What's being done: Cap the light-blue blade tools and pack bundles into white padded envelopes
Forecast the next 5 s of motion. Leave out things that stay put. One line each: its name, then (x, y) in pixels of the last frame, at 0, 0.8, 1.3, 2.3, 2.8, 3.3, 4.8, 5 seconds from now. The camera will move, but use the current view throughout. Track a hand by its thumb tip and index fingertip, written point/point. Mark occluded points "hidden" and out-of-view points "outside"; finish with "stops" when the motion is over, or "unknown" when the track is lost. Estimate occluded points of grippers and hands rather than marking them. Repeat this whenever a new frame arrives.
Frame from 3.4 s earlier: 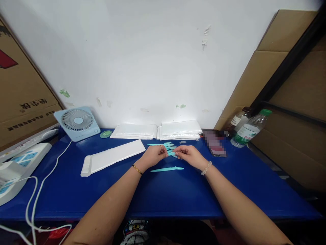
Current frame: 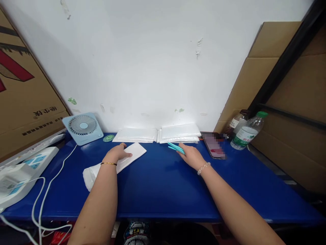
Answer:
white padded envelope: (119, 163) (157, 163) (150, 154) (144, 149) (133, 153) (146, 148) (145, 146) (149, 141)
bundle of light-blue blade tools: (177, 148) (184, 149) (182, 157) (140, 133) hidden hidden hidden hidden
left hand: (131, 154)/(126, 146) (143, 172)/(150, 143) (161, 164)/(165, 150) (158, 150)/(156, 130) (149, 152)/(157, 138) (146, 135)/(148, 131) (138, 132)/(140, 130) (147, 128)/(145, 121)
right hand: (179, 151)/(180, 151) (183, 151)/(184, 151) (187, 162)/(187, 160) (145, 127)/(138, 116) (151, 136)/(152, 132) (158, 124)/(166, 128) (170, 169)/(168, 145) (168, 169)/(167, 145)

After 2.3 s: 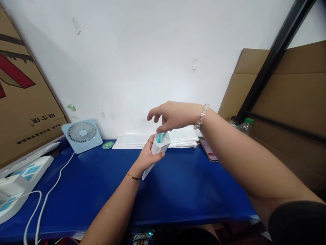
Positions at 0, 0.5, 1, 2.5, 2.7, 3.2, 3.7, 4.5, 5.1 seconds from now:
white padded envelope: (156, 152) (151, 155) (158, 152) (152, 151) (158, 145) (138, 129) (124, 145) (109, 161) (109, 161)
bundle of light-blue blade tools: (160, 137) hidden hidden hidden hidden (169, 165) (171, 165) (177, 169) (177, 169)
light-blue blade tool: hidden hidden hidden hidden hidden (149, 169) (134, 170) (140, 170) (166, 151)
left hand: (165, 154)/(161, 136) (158, 156)/(163, 143) (152, 140)/(153, 136) (143, 138)/(144, 136) (155, 133)/(151, 127) (141, 114)/(136, 109) unknown
right hand: (156, 132)/(149, 123) (161, 141)/(160, 137) (164, 130)/(171, 134) (174, 173)/(171, 150) (172, 174)/(169, 150) (171, 169)/(168, 157) (172, 169)/(167, 158) (176, 173)/(169, 163) (180, 154)/(179, 156)

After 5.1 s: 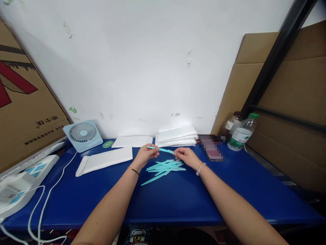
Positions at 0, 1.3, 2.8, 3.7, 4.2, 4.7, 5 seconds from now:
light-blue blade tool: hidden hidden hidden (170, 168) (169, 163) (168, 156) hidden
left hand: (159, 148)/(156, 147) (158, 156)/(156, 153) (158, 154)/(157, 155) (157, 153)/(157, 150) (165, 164)/(164, 164) (159, 154)/(159, 157) (157, 155)/(156, 148)
right hand: (175, 153)/(175, 155) (184, 152)/(183, 153) (178, 154)/(181, 155) (181, 155)/(183, 155) (178, 164)/(180, 163) (179, 157)/(181, 157) (182, 154)/(184, 154)

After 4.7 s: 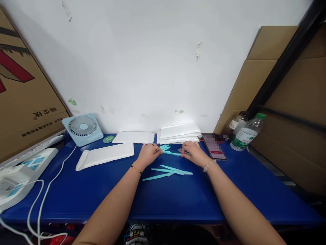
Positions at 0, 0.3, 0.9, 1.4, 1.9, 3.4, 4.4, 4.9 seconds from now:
bundle of light-blue blade tools: (170, 171) (170, 171) (169, 155) stops
light-blue blade tool: (176, 170) (176, 170) (173, 167) (168, 158) hidden hidden hidden hidden
light-blue blade tool: (158, 176) (158, 176) (158, 176) (158, 176) (158, 176) (164, 154) hidden hidden
light-blue blade tool: hidden hidden hidden hidden hidden hidden (166, 155) (169, 172)
left hand: (162, 151)/(161, 154) (159, 152)/(159, 145) (168, 155)/(169, 151) (163, 153)/(163, 150) (168, 168)/(167, 168) (163, 153)/(161, 158) (167, 155)/(166, 160) (167, 164)/(168, 162)
right hand: (182, 154)/(184, 155) (185, 152)/(187, 152) (187, 170)/(187, 168) (186, 155)/(187, 153) (180, 166)/(182, 167) (184, 152)/(185, 152) (179, 150)/(179, 153) (189, 157)/(188, 157)

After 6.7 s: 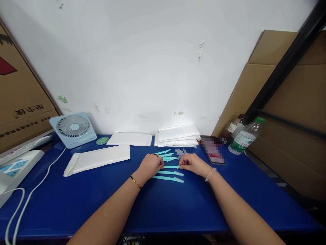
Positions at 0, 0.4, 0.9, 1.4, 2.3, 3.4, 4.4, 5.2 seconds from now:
left hand: (164, 166)/(162, 168) (161, 162)/(161, 158) (160, 161)/(160, 163) (161, 163)/(160, 167) (162, 161)/(161, 164) (159, 162)/(158, 162) (159, 160)/(158, 162) (165, 164)/(164, 166)
right hand: (180, 167)/(181, 168) (182, 160)/(179, 158) (186, 160)/(183, 161) (182, 163)/(180, 164) (184, 161)/(181, 162) (180, 160)/(180, 161) (184, 160)/(184, 160) (180, 165)/(179, 166)

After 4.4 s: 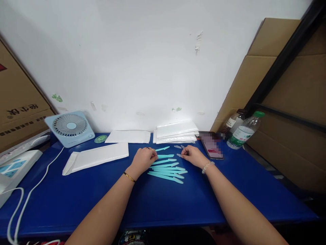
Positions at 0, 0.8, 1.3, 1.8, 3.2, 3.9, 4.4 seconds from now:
light-blue blade tool: hidden hidden (162, 156) (161, 148) (164, 151) (165, 154) (168, 159)
small clear blade cap: hidden (184, 147) (182, 148) (180, 148) (182, 149) (178, 150) (177, 157)
left hand: (157, 157)/(156, 159) (164, 161)/(162, 163) (156, 156)/(155, 157) (158, 150)/(158, 154) (160, 153)/(160, 158) (162, 156)/(161, 161) (164, 157)/(163, 161)
right hand: (182, 156)/(183, 156) (179, 161)/(178, 162) (187, 150)/(185, 151) (183, 147)/(183, 146) (183, 149)/(182, 149) (180, 148)/(179, 149) (177, 151)/(176, 153)

